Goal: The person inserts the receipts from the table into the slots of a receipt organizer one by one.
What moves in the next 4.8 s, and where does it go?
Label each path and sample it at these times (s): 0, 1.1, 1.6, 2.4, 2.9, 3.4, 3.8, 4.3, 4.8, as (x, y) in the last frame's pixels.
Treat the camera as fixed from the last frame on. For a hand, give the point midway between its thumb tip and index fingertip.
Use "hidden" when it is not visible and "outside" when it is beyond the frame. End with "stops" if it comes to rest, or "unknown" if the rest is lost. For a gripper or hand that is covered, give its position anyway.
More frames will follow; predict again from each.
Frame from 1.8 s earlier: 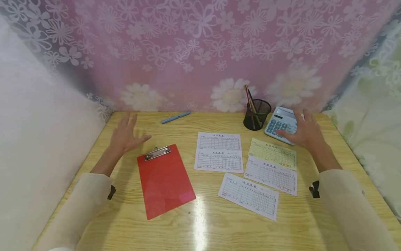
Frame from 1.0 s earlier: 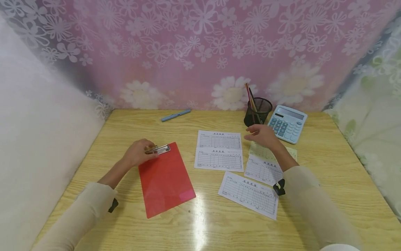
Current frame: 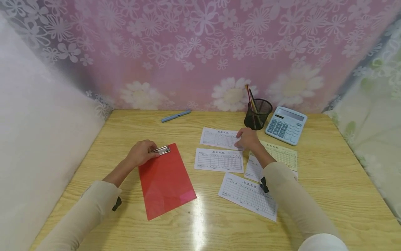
white receipt: (222, 139) (221, 133) (208, 124) (180, 165) (166, 166) (163, 164) (163, 162) stops
right hand: (240, 141) (237, 128) (215, 121) (200, 155) (188, 161) (187, 158) (187, 154) stops

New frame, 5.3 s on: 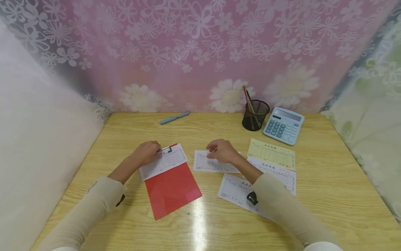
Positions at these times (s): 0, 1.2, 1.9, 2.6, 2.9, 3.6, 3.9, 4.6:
white receipt: (217, 162) (218, 158) (217, 149) (218, 145) (215, 141) (188, 156) (178, 166) (164, 167)
right hand: (211, 153) (240, 156) (238, 153) (236, 143) (232, 139) (206, 150) (196, 159) (186, 160)

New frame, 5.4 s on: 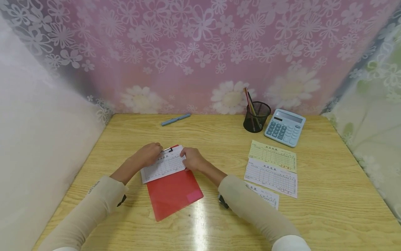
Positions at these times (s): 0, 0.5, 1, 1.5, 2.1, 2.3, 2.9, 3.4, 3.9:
right hand: (187, 158) (187, 159) (186, 157) (185, 155) (206, 148) (224, 144) (277, 146) (292, 155) (295, 154)

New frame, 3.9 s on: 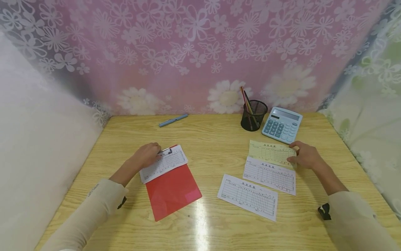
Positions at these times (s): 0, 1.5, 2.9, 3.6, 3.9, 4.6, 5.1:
yellow receipt: (272, 154) (214, 137) (165, 168) (164, 167) stops
right hand: (292, 152) (233, 134) (187, 161) (187, 158) stops

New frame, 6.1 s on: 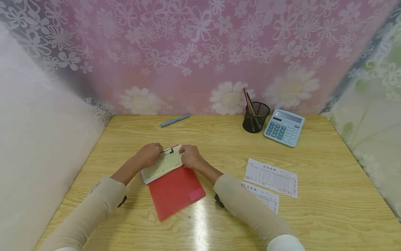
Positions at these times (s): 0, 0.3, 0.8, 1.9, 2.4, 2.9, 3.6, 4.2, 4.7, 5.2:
red clipboard: (174, 181) (175, 181) (178, 181) (185, 178) stops
yellow receipt: (164, 164) (166, 164) (178, 160) stops
pale pink receipt: (271, 178) (271, 178) (271, 178) (272, 177) (274, 173) (273, 164) (271, 159) (241, 144) (207, 154) (186, 165)
left hand: (166, 156) (166, 156) (172, 155) (179, 153) stops
right hand: (186, 154) (191, 153) (226, 150) (293, 178) (293, 172) (296, 163) (288, 161) (259, 141) (224, 146) (204, 156)

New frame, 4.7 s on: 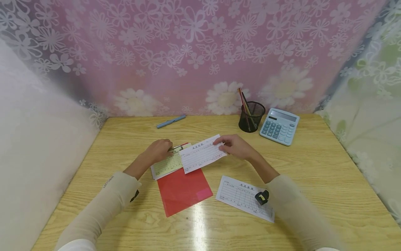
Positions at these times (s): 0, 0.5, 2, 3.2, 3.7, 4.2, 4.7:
pale pink receipt: (203, 154) (182, 166) (173, 166) (173, 162) stops
right hand: (221, 146) (201, 156) (194, 155) (193, 151) (209, 150) (244, 172) (267, 196)

